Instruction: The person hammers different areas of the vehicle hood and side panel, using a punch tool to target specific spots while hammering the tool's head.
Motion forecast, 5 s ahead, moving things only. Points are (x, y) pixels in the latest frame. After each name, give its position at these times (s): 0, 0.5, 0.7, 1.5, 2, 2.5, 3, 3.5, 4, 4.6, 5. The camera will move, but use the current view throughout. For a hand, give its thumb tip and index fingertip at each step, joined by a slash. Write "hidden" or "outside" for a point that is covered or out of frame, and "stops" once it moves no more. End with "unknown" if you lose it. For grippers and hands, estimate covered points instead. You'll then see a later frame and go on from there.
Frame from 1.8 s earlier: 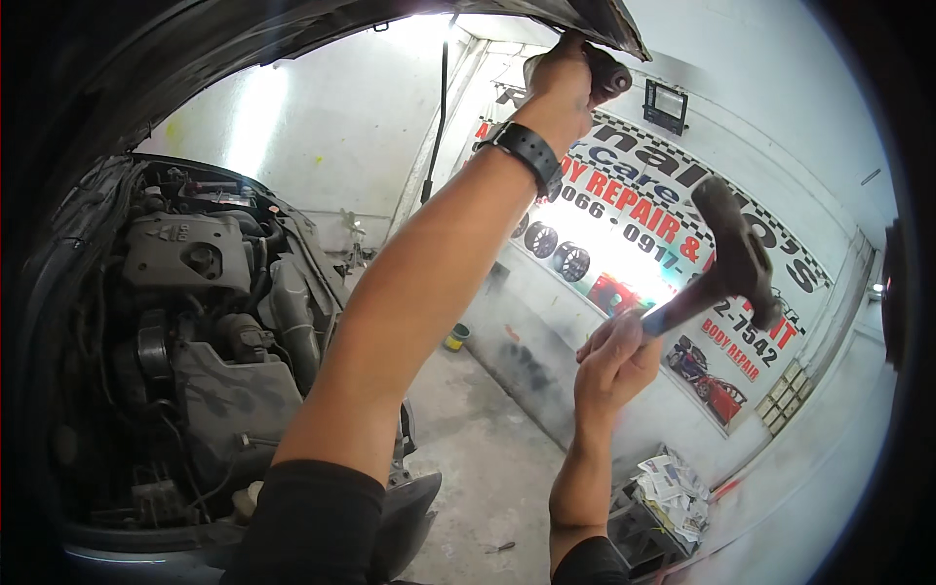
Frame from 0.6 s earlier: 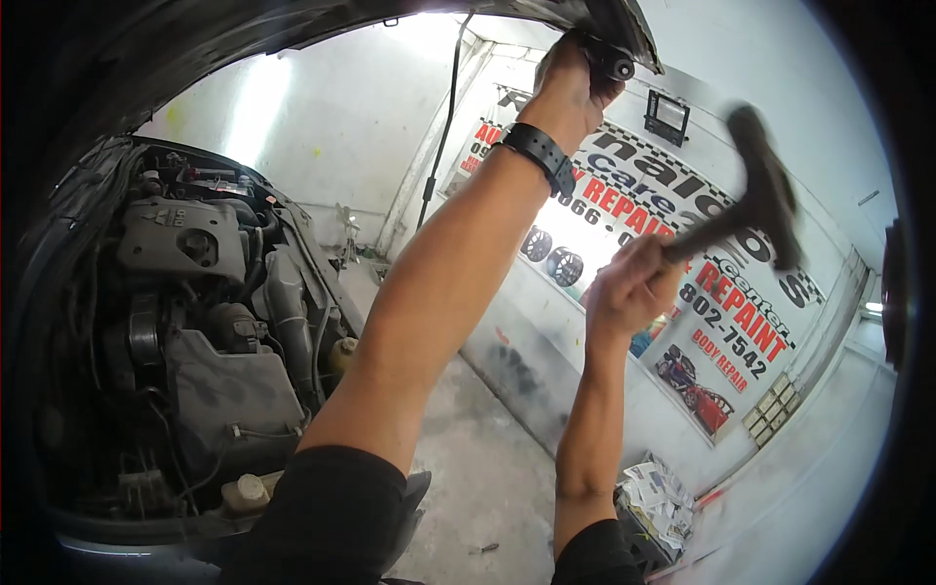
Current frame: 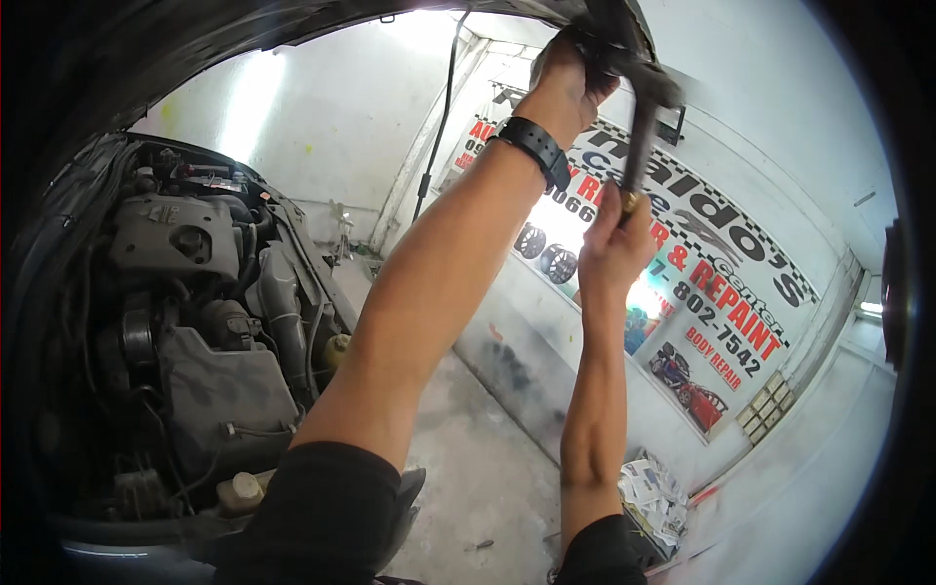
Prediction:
ball-peen hammer: (639, 151) (670, 204) (689, 246) (685, 304) (672, 365) (557, 366) (518, 451) (520, 491) (515, 489) (491, 495) (490, 502)
long dark-handled screwdriver (punch tool): (592, 53) (618, 60) (626, 63) (559, 71) (523, 136) (493, 175) outside hidden outside outside outside
left hand: (581, 20)/(601, 28) (607, 19)/(631, 26) (599, 19)/(623, 32) (585, 86)/(587, 103) (534, 147)/(536, 167) (492, 183)/(484, 212) outside outside (543, 2)/outside outside outside
right hand: (610, 186)/(610, 193) (629, 220)/(626, 228) (643, 253)/(633, 260) (652, 305)/(628, 316) (642, 359)/(623, 366) (558, 377)/(533, 392) (511, 453)/(507, 466) (516, 495)/(524, 512) (511, 498)/(517, 512) (490, 514)/(483, 511) (465, 519)/(463, 523)

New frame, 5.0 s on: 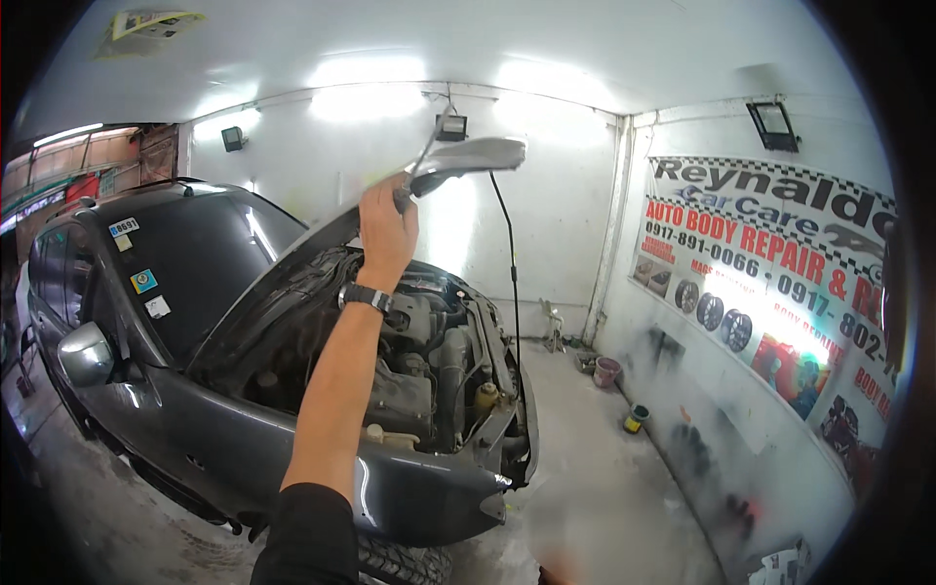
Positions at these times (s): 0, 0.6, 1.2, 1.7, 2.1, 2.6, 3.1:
ball-peen hammer: (581, 553) (580, 565) (642, 504) (614, 470) (566, 429) (517, 368) (512, 355)
long dark-handled screwdriver (punch tool): (414, 173) (467, 399) (496, 522) outside outside (507, 514) (529, 502)
left hand: (408, 199)/(402, 173) (355, 159)/(326, 162) (503, 533)/(500, 543) outside outside (512, 508)/(511, 518) (532, 496)/(525, 505)
right hand: (540, 552)/(542, 561) (572, 570)/(573, 578) (636, 512)/(637, 521) (616, 474)/(621, 483) (570, 432)/(574, 442) (524, 370)/(528, 384) (518, 355)/(522, 372)

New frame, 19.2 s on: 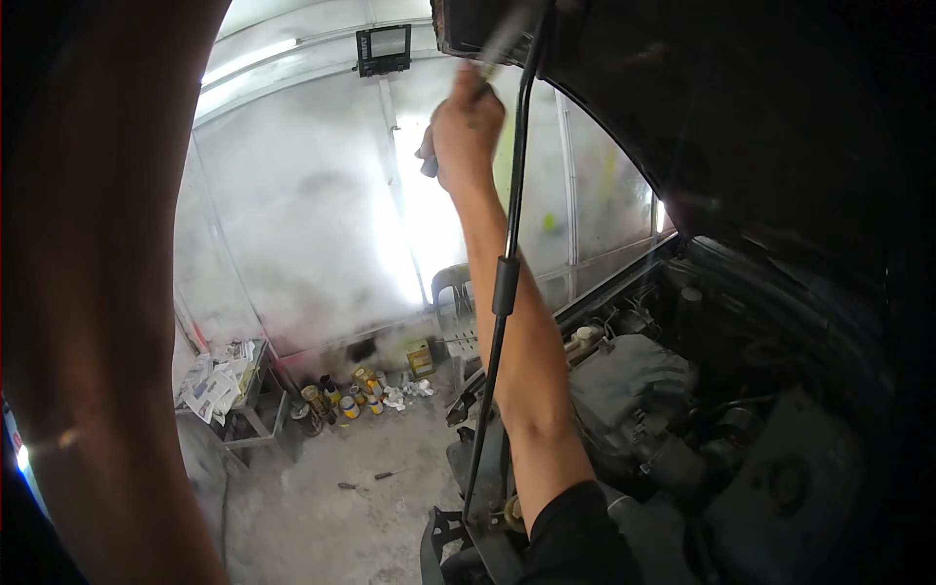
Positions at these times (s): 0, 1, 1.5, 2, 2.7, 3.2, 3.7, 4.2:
ball-peen hammer: (483, 80) (462, 135) (577, 255) (749, 523) outside (608, 581) outside (436, 549)
right hand: (470, 59)/(447, 107) (454, 135)/(437, 169) (577, 259)/(562, 292) (725, 540)/(693, 547) outside (595, 575)/(578, 582) outside (419, 544)/(423, 546)

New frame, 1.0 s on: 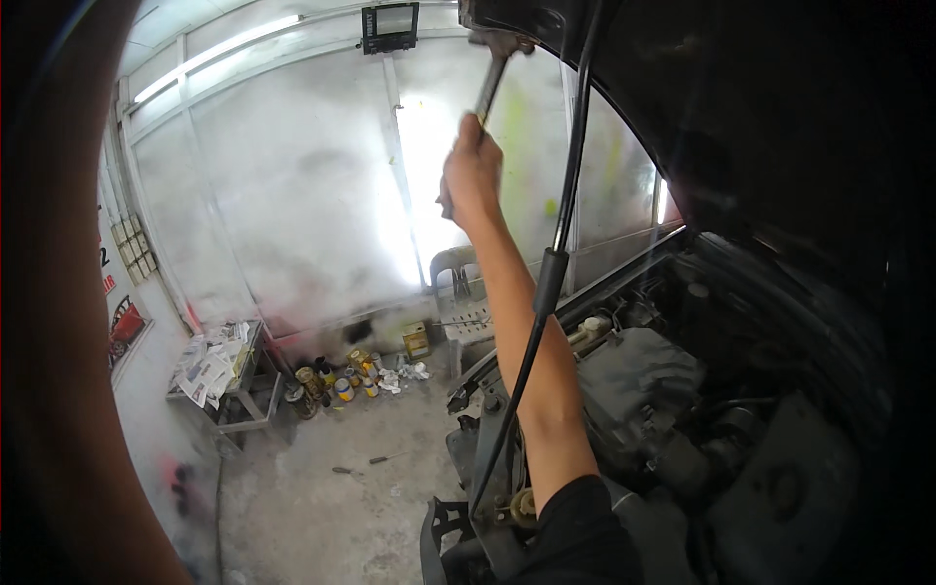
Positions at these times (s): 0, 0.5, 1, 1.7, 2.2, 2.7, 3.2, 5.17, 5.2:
ball-peen hammer: (481, 114) (598, 246) (772, 526) outside (613, 577) (603, 581) (444, 547) (382, 545) (381, 534)
long dark-handled screwdriver (punch tool): (386, 458) (386, 458) (386, 458) (386, 458) (386, 458) (386, 458) (386, 458) (362, 478) (356, 465)
right hand: (472, 114)/(453, 149) (597, 250)/(580, 284) (749, 542)/(715, 548) outside (600, 570)/(582, 577) (576, 581)/(568, 583) (425, 540)/(428, 542) (368, 546)/(371, 561) (369, 534)/(372, 548)

